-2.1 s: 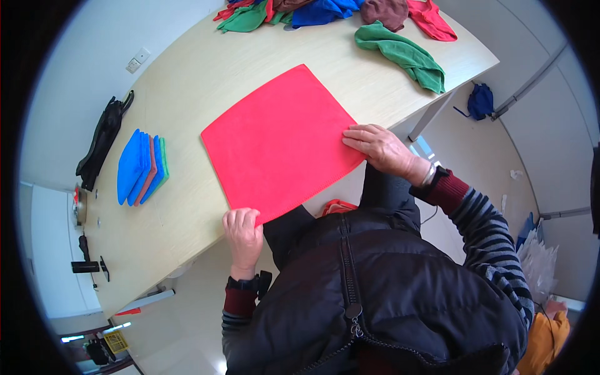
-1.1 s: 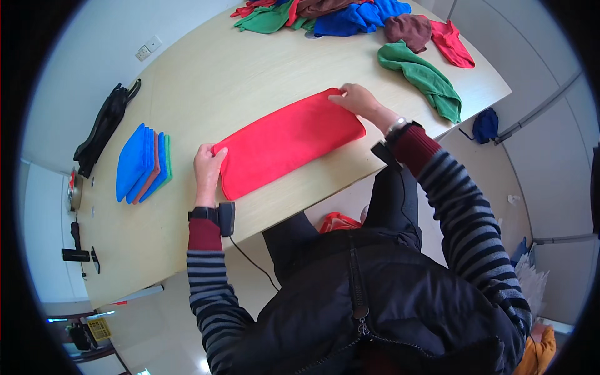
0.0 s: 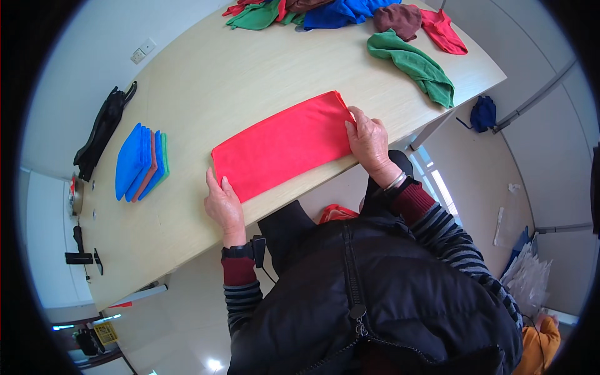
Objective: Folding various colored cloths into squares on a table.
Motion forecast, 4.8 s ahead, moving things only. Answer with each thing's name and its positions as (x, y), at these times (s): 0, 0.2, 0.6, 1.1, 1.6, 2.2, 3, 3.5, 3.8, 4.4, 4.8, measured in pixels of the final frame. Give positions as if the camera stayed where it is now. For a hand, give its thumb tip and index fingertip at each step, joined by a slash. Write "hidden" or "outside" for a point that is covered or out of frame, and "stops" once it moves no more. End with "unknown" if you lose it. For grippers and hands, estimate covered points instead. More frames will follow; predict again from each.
red cloth: (284, 145) (283, 146) (288, 148) (289, 149) (287, 148) (288, 148) (288, 150) (290, 151) (289, 150) (289, 152) (273, 157)
left hand: (224, 179)/(209, 168) (224, 180)/(210, 170) (232, 183)/(219, 169) (271, 167)/(256, 146) (255, 180)/(246, 162) (268, 193)/(264, 186) (267, 191)/(263, 192) (261, 164)/(254, 150) (249, 165)/(234, 147) (231, 168)/(225, 167) (208, 158)/(206, 143)
right hand: (348, 122)/(350, 108) (350, 122)/(351, 110) (349, 124)/(350, 109) (304, 143)/(305, 116) (322, 129)/(324, 104) (346, 134)/(346, 110) (349, 150)/(342, 129) (301, 135)/(299, 110) (316, 117)/(323, 93) (285, 149)/(287, 121) (267, 159)/(267, 132)

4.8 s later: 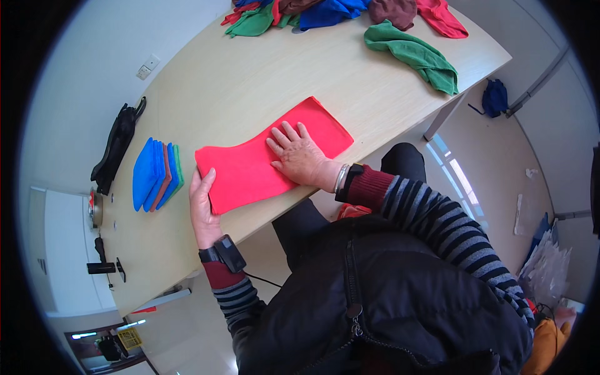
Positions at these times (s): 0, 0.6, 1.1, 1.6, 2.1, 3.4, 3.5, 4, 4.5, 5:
red cloth: (277, 160) (306, 138) (308, 140) (306, 139) (304, 138) (308, 145) stops
left hand: (214, 167)/(212, 154) (308, 114)/(291, 92) (287, 124)/(284, 112) (305, 159)/(299, 133) (293, 176)/(285, 151) (297, 162)/(285, 137) (280, 149)/(267, 132) (268, 150)/(257, 133) (273, 158)/(267, 140) (272, 159)/(258, 144)
right hand: (272, 163)/(270, 137) (314, 208)/(300, 192) (315, 207)/(296, 192) (315, 216)/(295, 200) (308, 149)/(301, 124) (299, 143)/(288, 126) (288, 146)/(280, 124) (292, 145)/(283, 124) (297, 147)/(284, 128) (289, 145)/(277, 124)

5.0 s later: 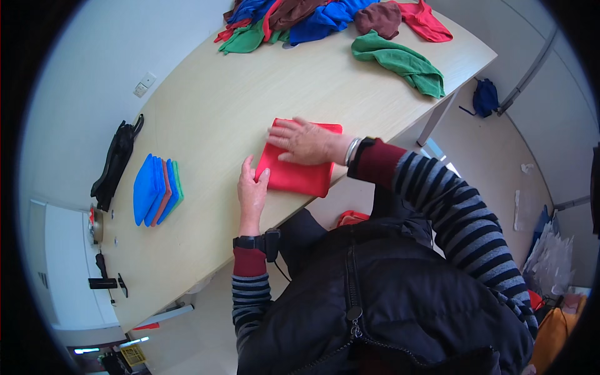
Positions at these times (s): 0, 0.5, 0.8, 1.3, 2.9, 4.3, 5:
left hand: (267, 172)/(253, 158) (266, 180)/(251, 167) (264, 189)/(248, 176) (264, 190)/(246, 175) unknown
right hand: (283, 157)/(270, 138) (294, 147)/(289, 121) (291, 195)/(280, 167) (315, 158)/(307, 138) (557, 217)/(526, 214) (290, 161)/(291, 134) (287, 157)/(283, 132)

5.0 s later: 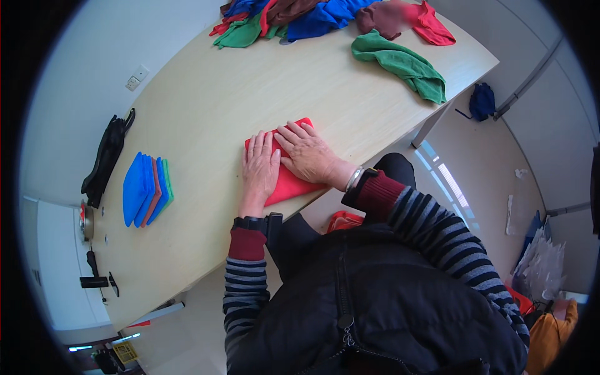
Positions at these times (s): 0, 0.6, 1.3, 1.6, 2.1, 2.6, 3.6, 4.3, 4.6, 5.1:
left hand: (277, 150)/(267, 131) (299, 145)/(290, 124) (306, 145)/(294, 122) unknown
right hand: (281, 157)/(277, 131) (322, 154)/(315, 144) (327, 211)/(308, 196) (344, 217)/(328, 205) (280, 172)/(282, 140) (301, 149)/(307, 119) (281, 161)/(278, 136) (289, 179)/(279, 153) unknown

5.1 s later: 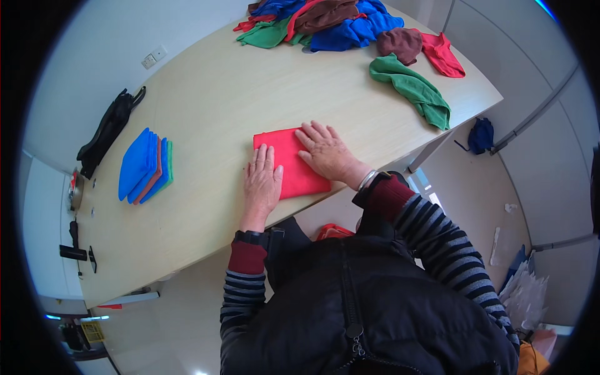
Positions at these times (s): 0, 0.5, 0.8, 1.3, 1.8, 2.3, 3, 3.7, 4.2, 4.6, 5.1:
left hand: (279, 167)/(268, 148) (289, 182)/(279, 160) (284, 184)/(274, 162) (288, 160)/(279, 139) (284, 150)/(276, 131) (272, 160)/(260, 144) (298, 180)/(281, 159) (286, 154)/(274, 136) unknown
right hand: (300, 154)/(301, 129) (295, 171)/(289, 145) (310, 162)/(307, 137) (293, 152)/(295, 128) (286, 152)/(286, 128) (294, 169)/(292, 140) (300, 160)/(295, 136) unknown

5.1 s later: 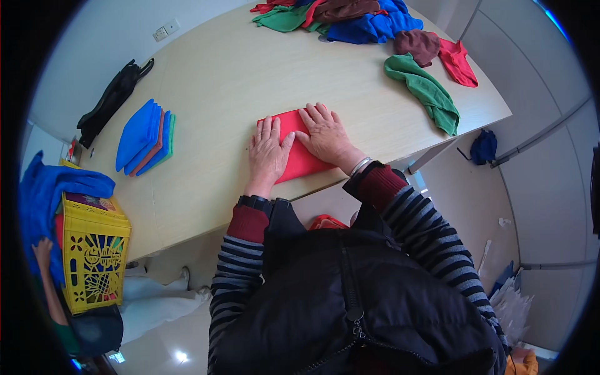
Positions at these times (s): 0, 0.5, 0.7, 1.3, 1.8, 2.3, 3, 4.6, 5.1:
left hand: (292, 135)/(275, 118) (294, 151)/(279, 131) unknown
right hand: (298, 133)/(303, 110) (308, 141)/(314, 116) (316, 140)/(322, 116) (303, 135)/(302, 110) (306, 137)/(310, 112) (308, 137)/(311, 114) (303, 129)/(306, 107) (292, 144)/(290, 121) (311, 129)/(312, 106)

